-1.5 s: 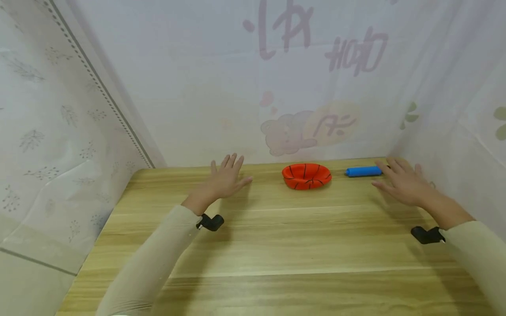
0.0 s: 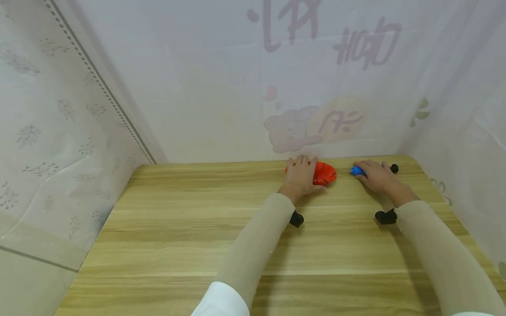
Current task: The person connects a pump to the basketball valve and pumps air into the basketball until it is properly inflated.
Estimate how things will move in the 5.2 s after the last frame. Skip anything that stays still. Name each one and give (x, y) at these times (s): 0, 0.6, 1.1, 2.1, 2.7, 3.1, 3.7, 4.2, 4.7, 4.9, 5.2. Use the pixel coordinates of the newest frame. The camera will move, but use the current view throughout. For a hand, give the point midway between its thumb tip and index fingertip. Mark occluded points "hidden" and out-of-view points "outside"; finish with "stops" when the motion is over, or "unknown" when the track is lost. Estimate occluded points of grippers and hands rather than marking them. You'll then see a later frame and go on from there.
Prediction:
small orange basketball: (312, 174) (310, 173) (302, 169) (274, 180) (272, 193) (275, 195) (276, 195) (272, 201) (270, 202) (269, 203) (268, 199)
blue hand pump with black plunger: (373, 169) (375, 172) (380, 171) (372, 184) (353, 193) (348, 195) (347, 193) (341, 197) stops
left hand: (317, 173) (313, 173) (305, 171) (280, 184) (278, 198) (279, 200) (280, 200) (280, 204) (284, 202) (286, 207) (285, 201)
right hand: (351, 170) (353, 168) (357, 167) (345, 182) (325, 195) (321, 195) (320, 196) (314, 199) stops

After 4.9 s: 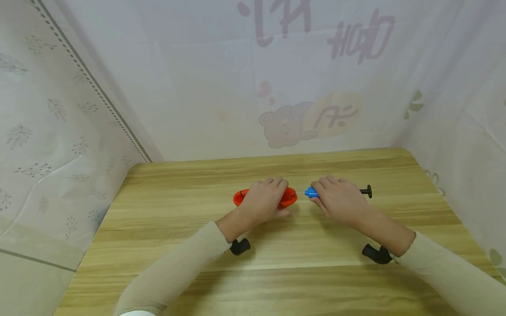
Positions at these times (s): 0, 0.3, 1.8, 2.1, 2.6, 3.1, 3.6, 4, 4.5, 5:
small orange basketball: (266, 197) (264, 193) (264, 192) (264, 189) (262, 189) (263, 191) (263, 191) (263, 191) (262, 186) (261, 185)
left hand: (282, 201) (281, 195) (284, 193) (287, 194) (284, 192) (283, 195) (283, 195) (284, 195) (285, 190) (285, 189)

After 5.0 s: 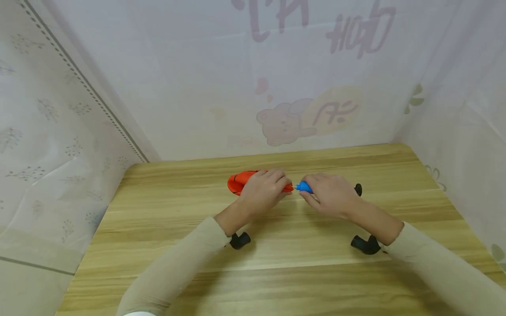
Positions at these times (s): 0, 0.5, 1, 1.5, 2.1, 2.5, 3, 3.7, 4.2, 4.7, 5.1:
small orange basketball: (259, 184) (260, 186) (255, 193) (260, 189) (256, 194) (258, 196) (259, 195) (252, 185) (239, 174) stops
blue hand pump with black plunger: (326, 188) (327, 190) (319, 192) (324, 188) (320, 189) (321, 190) (319, 194) (308, 192) (297, 185) (285, 197) (287, 201)
left hand: (284, 188) (285, 192) (285, 196) (285, 184) (279, 190) (281, 192) (282, 194) (272, 186) (259, 177) (255, 179) (262, 186)
right hand: (297, 191) (301, 195) (294, 199) (298, 192) (294, 194) (295, 196) (294, 198) (292, 189) (304, 189) (300, 218) (300, 225)

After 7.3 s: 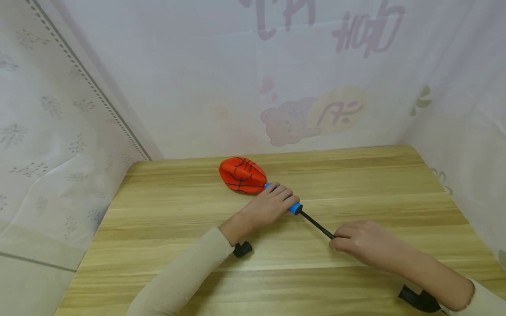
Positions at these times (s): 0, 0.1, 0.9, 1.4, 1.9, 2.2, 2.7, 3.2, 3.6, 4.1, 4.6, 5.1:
blue hand pump with black plunger: (285, 200) (285, 200) (283, 200) (282, 199) (279, 198) (276, 197) (277, 197) (276, 197) (274, 197) stops
left hand: (289, 206) (290, 207) (288, 205) (287, 204) (283, 201) (280, 201) (281, 200) stops
right hand: (330, 249) (332, 251) (315, 231) (302, 220) (324, 228) (332, 234) (306, 219) (299, 214) (323, 226) (319, 224) (297, 211) (320, 219)

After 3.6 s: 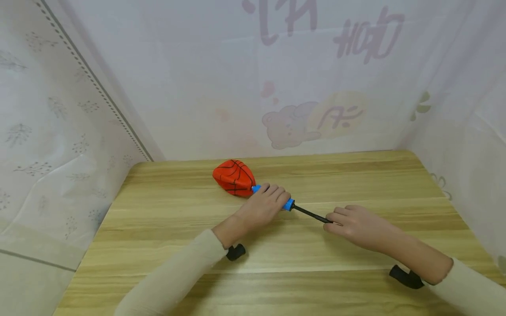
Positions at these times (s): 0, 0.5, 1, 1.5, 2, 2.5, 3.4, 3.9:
right hand: (324, 228) (320, 226) (298, 214) (321, 221) (327, 221) (300, 211) (329, 224) (303, 215)

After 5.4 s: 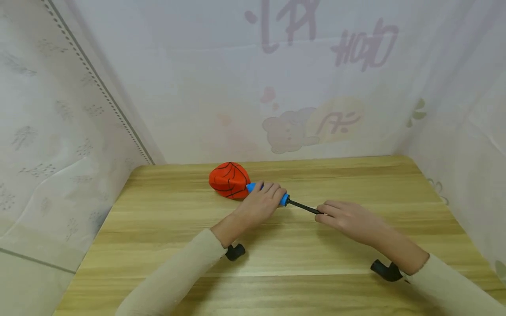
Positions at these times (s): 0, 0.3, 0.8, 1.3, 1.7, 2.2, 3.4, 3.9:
right hand: (315, 220) (296, 214) (301, 215) (325, 224) (310, 218) (294, 214) (311, 216) (293, 210)

